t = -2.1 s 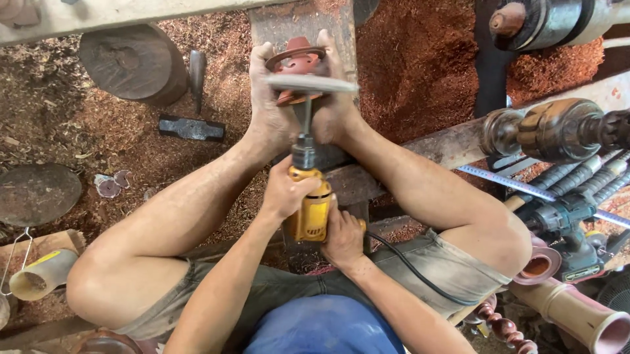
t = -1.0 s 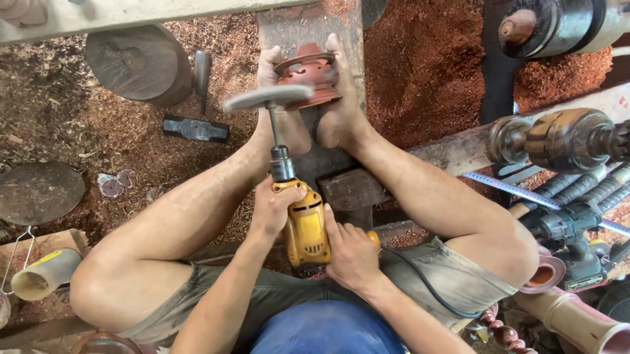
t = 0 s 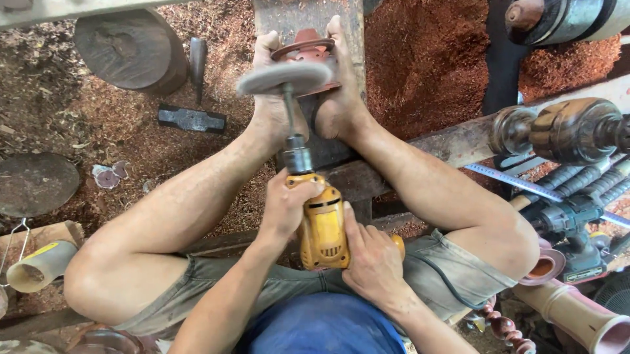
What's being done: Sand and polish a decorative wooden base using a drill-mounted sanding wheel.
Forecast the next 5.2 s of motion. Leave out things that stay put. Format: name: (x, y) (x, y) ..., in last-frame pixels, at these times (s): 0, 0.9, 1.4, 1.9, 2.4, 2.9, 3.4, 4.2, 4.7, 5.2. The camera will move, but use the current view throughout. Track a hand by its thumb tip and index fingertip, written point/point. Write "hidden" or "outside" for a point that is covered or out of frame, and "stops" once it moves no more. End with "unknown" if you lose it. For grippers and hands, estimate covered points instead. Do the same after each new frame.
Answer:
yellow drill with sanding wheel: (307, 185) (300, 189) (356, 172) (307, 177) (317, 170) (292, 167) (306, 155) (235, 204) (268, 164) (324, 154)
left hand: (317, 184)/(317, 178) (310, 191)/(308, 186) (370, 174)/(361, 167) (316, 180)/(313, 170) (329, 172)/(324, 162) (300, 164)/(296, 158) (317, 157)/(311, 148) (245, 205)/(244, 199) (281, 163)/(277, 155) (338, 152)/(331, 145)
right hand: (350, 263)/(348, 203) (349, 257)/(341, 205) (360, 242)/(380, 199) (340, 238)/(343, 192) (334, 227)/(347, 191) (332, 224)/(328, 179) (330, 214)/(340, 174) (331, 76)/(321, 60) (294, 258)/(312, 182) (326, 215)/(358, 178)

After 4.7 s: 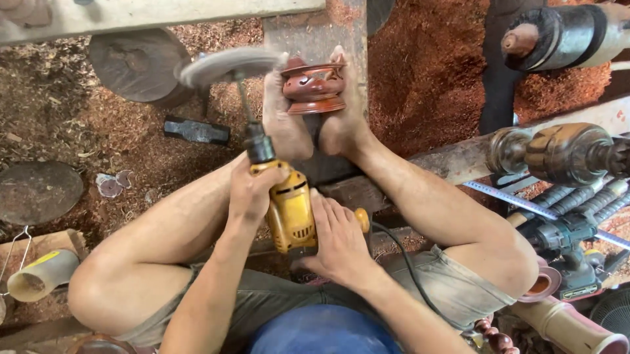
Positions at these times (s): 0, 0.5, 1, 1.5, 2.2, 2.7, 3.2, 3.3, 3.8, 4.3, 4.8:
yellow drill with sanding wheel: (271, 172) (324, 163) (316, 156) (270, 191) (420, 167) (429, 139) (439, 108) (440, 100) (464, 83) (436, 191) (446, 276)
carved reddish wooden base: (313, 86) (313, 86) (313, 86) (313, 86) (313, 86) (313, 86) (207, 191) (196, 189) outside outside (285, 172)
left hand: (283, 172)/(279, 164) (338, 161)/(331, 154) (331, 159)/(323, 148) (284, 193)/(279, 170) (51, 198)/(33, 177) (265, 198)/(265, 173) (248, 195)/(251, 181) (248, 191)/(246, 180) (124, 216)/(108, 225) (73, 179)/(49, 181) (268, 153)/(269, 135)
right hand: (295, 264)/(313, 190) (325, 222)/(356, 186) (315, 210)/(348, 181) (306, 243)/(310, 187) (311, 59)/(311, 30) (323, 16)/(286, 20) (345, 20)/(288, 29) (347, 21)/(286, 32) (400, 32)/(351, 49) (447, 51)/(443, 45) (427, 70)/(354, 18)

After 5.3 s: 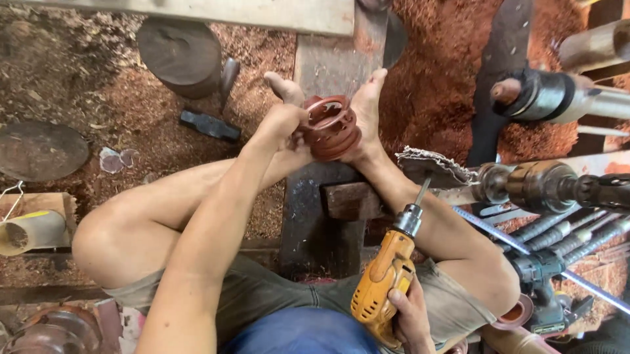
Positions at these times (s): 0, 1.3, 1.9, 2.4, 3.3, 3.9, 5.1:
yellow drill with sanding wheel: (396, 246) (395, 231) (392, 229) (359, 199) (359, 158) (351, 160) (366, 165)
carved reddish wooden base: (331, 128) (367, 106) (366, 99) (379, 92) stops
left hand: (306, 114)/(308, 123) (362, 134)/(361, 120) (354, 110)/(351, 97) (361, 205)/(366, 198) (381, 162)/(362, 154) (375, 163)/(354, 156) (387, 167)/(367, 165)
right hand: (396, 295)/(392, 259) (391, 272)/(390, 244) (386, 273)/(389, 241) (347, 255)/(389, 200) (348, 214)/(376, 187) (337, 217)/(370, 188) (359, 234)/(383, 194)

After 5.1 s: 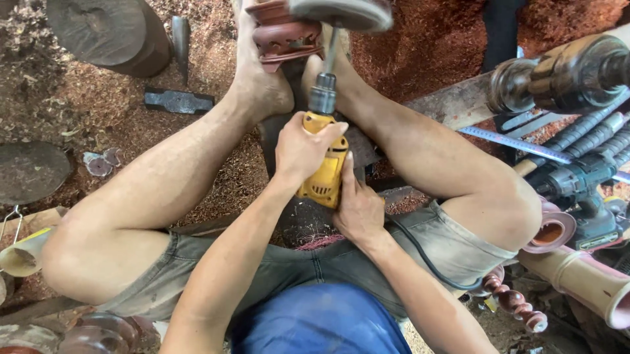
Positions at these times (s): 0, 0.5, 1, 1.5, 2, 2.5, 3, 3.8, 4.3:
yellow drill with sanding wheel: (321, 126) (316, 190) (427, 204) (445, 127) (578, 126) (432, 223) (382, 207) (299, 160) (289, 136)
carved reddish wooden base: (286, 35) (286, 35) (286, 35) (257, 178) (153, 137) (245, 76) (290, 74) (295, 25) (295, 25)
left hand: (342, 125)/(321, 127) (330, 197)/(312, 176) (122, 142)/(112, 126) (257, 192)/(256, 187) (165, 160)/(180, 153) (244, 86)/(265, 80) (288, 88)/(289, 71) (285, 150)/(303, 133) (306, 129)/(294, 118)
right hand: (338, 204)/(352, 155) (354, 260)/(331, 181) (334, 43)/(283, 21) (324, 28)/outside (441, 55)/(423, 38) (367, 55)/(310, 61) (325, 6)/(276, 45) (311, 60)/outside (332, 196)/(331, 146)

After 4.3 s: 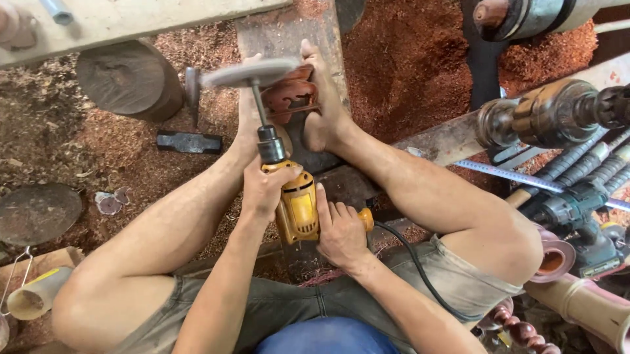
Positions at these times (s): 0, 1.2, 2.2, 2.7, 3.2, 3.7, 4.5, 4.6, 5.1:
yellow drill with sanding wheel: (282, 173) (317, 172) (283, 193) (281, 196) (292, 201) (271, 197) (306, 171) (287, 177) (212, 212)
left hand: (297, 167)/(286, 156) (334, 172)/(321, 162) (298, 189)/(288, 182) (295, 192)/(287, 178) (304, 196)/(295, 187) (283, 194)/(274, 184) (320, 174)/(308, 160) (300, 176)/(289, 164) (224, 206)/(210, 182)
right hand: (323, 229)/(321, 183) (330, 240)/(347, 195) (317, 250)/(322, 205) (313, 257)/(319, 208) (315, 262)/(325, 214) (310, 256)/(308, 208) (315, 238)/(336, 196) (313, 239)/(323, 197) (270, 98)/(272, 97)

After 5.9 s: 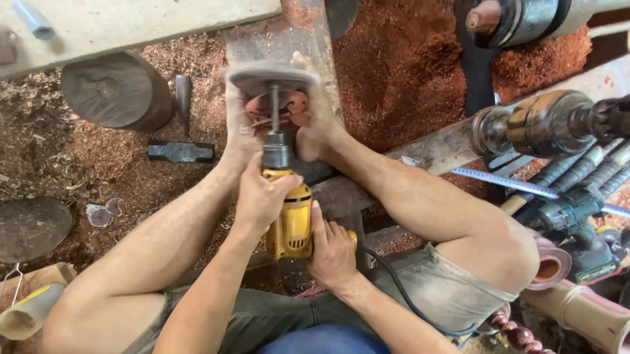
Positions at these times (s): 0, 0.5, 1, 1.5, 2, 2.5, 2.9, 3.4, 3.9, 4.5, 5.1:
yellow drill with sanding wheel: (283, 180) (284, 170) (285, 167) (261, 168) (291, 178) (274, 193) (279, 184) (324, 190) (304, 201) (323, 181) (297, 197)
left hand: (296, 178)/(282, 162) (300, 172)/(283, 152) (298, 164)/(283, 146) (275, 165)/(262, 151) (305, 175)/(289, 160) (289, 191)/(274, 174) (292, 180)/(277, 166) (337, 191)/(317, 166) (320, 200)/(300, 176) (339, 183)/(312, 157) (315, 196)/(284, 162)
right hand: (307, 249)/(318, 203) (299, 237)/(319, 196) (313, 230)/(318, 186) (306, 228)/(304, 184) (328, 242)/(328, 199) (310, 250)/(314, 210) (322, 247)/(318, 201) (336, 261)/(357, 216) (327, 266)/(341, 223) (332, 259)/(356, 210) (323, 271)/(335, 210)

